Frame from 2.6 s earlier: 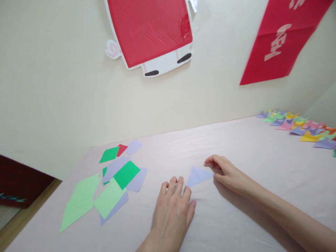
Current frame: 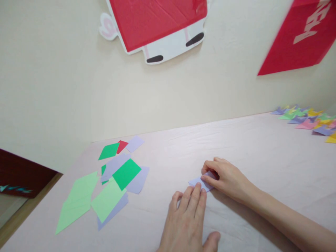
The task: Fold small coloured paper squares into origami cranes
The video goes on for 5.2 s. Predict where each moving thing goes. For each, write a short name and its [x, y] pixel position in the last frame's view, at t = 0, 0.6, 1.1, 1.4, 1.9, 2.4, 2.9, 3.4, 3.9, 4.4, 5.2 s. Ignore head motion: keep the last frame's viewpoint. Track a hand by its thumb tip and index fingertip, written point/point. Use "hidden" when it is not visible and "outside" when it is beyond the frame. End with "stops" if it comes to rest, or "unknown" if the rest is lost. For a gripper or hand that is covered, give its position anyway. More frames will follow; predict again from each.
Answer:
lavender folded origami paper: [202, 183] [202, 184] [202, 182] [203, 181] [204, 183] [204, 181] [215, 181] [215, 192] [212, 198] [203, 188] [201, 185]
left hand: [221, 235]/[205, 191] [220, 235]/[205, 196] [221, 235]/[207, 195] [220, 237]/[208, 196] [202, 230]/[196, 210] [201, 185]/[200, 170] [207, 183]/[213, 181] [205, 188]/[213, 197] [204, 212]/[211, 191] [199, 208]/[199, 183] [227, 237]/[209, 196]
right hand: [204, 175]/[206, 178] [204, 174]/[205, 177] [206, 184]/[203, 177] [210, 186]/[204, 176] [227, 185]/[208, 173] [224, 187]/[214, 174] [228, 192]/[222, 177] [238, 192]/[217, 191] [225, 210]/[211, 198] [208, 179]/[209, 182] [205, 177]/[204, 179]

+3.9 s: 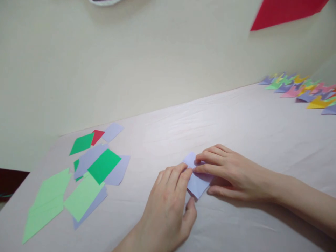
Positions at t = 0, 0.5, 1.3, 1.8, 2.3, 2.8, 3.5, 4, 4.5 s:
lavender folded origami paper: [197, 178] [188, 169] [185, 167] [185, 167] [185, 167] [185, 166] [188, 167] [188, 172] [189, 174]
left hand: [187, 194]/[195, 172] [183, 191]/[182, 166] [210, 214]/[193, 177] [210, 212]/[194, 176] [210, 212]/[194, 175] [210, 213]/[195, 176] [203, 207]/[192, 185] [183, 197]/[179, 177] [185, 184]/[186, 182]
right hand: [209, 189]/[195, 178] [192, 160]/[194, 163] [190, 158]/[189, 160] [189, 158]/[189, 160] [190, 158]/[189, 160] [192, 162]/[189, 160] [206, 165]/[189, 159] [202, 170]/[189, 153] [202, 164]/[199, 161]

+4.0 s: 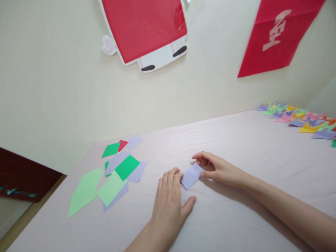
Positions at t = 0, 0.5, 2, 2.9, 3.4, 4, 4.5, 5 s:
lavender folded origami paper: [191, 176] [191, 176] [181, 171] [186, 168] [182, 168] [183, 169] [183, 169] [186, 160]
left hand: [186, 195]/[184, 178] [188, 184]/[189, 181] [180, 164]/[177, 156] [186, 168]/[185, 167] [185, 167]/[183, 167] [183, 165]/[182, 169] [183, 166]/[183, 169] [186, 166]/[185, 172]
right hand: [202, 174]/[193, 161] [201, 168]/[199, 166] [192, 167]/[188, 170] [190, 164]/[188, 169] [188, 166]/[191, 168] [188, 166]/[191, 169] [188, 166]/[192, 169] [193, 164]/[194, 169]

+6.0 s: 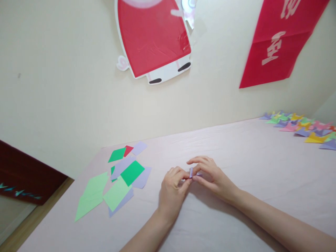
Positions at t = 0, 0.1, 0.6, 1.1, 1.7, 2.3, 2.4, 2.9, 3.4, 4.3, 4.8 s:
lavender folded origami paper: [192, 174] [192, 176] [193, 180] [191, 175] [191, 174] [193, 175] [194, 175] [199, 179] [198, 181] stops
left hand: [191, 178]/[192, 183] [192, 178]/[192, 184] [191, 175]/[191, 182] [199, 180]/[195, 176] [195, 177]/[195, 182] [195, 179]/[194, 186] [196, 178]/[194, 187] [197, 181]/[196, 194] [192, 193]/[199, 181] [198, 201]/[197, 190] [200, 202]/[202, 186]
right hand: [194, 176]/[193, 178] [194, 175]/[196, 178] [195, 174]/[197, 174] [193, 171]/[197, 174] [193, 170]/[197, 175] [192, 171]/[194, 175] [193, 171]/[195, 176] [193, 171]/[197, 176] [198, 173]/[198, 175] [203, 176]/[205, 179] [204, 177]/[204, 181]

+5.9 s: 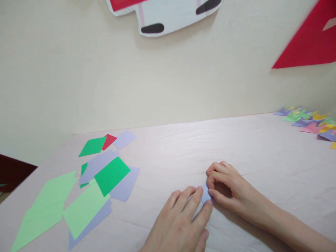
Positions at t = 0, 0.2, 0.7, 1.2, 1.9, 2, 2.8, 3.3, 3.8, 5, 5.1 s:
lavender folded origami paper: [205, 196] [204, 195] [206, 194] [207, 192] [207, 193] [206, 196] [205, 200] [202, 204] stops
left hand: [208, 230]/[210, 203] [208, 230]/[209, 203] [209, 230]/[209, 203] [212, 234]/[209, 200] [216, 232]/[208, 204] [216, 230]/[206, 207] [205, 221]/[208, 198] [201, 220]/[203, 211] [196, 205]/[200, 211] [193, 203]/[197, 207] [194, 204]/[198, 208]
right hand: [212, 188]/[214, 195] [213, 188]/[213, 194] [213, 191]/[211, 190] [215, 195]/[211, 189] [217, 193]/[210, 189] [221, 193]/[210, 188] [213, 195]/[210, 199] [212, 204]/[207, 210] [207, 204]/[209, 211] [211, 201]/[209, 207] [209, 201]/[208, 206]

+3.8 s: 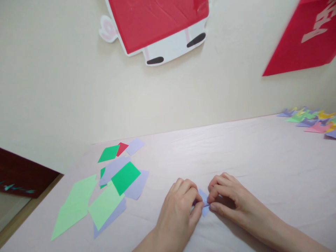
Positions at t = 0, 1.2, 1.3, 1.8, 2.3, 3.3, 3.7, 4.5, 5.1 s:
lavender folded origami paper: [204, 203] [203, 203] [204, 203] [206, 204] [205, 203] [202, 204] [200, 201] [206, 194] [204, 194]
left hand: [200, 202]/[202, 208] [197, 202]/[200, 204] [198, 203]/[201, 205] [196, 202]/[200, 205] [198, 203]/[202, 205] [194, 207]/[202, 200] [195, 206]/[200, 194] [191, 203]/[204, 194] [196, 214]/[205, 207]
right hand: [210, 202]/[212, 209] [213, 200]/[211, 204] [211, 200]/[210, 204] [223, 201]/[207, 201] [209, 202]/[206, 200] [212, 200]/[206, 200] [215, 199]/[207, 200] [216, 191]/[214, 201] [212, 193]/[215, 201]

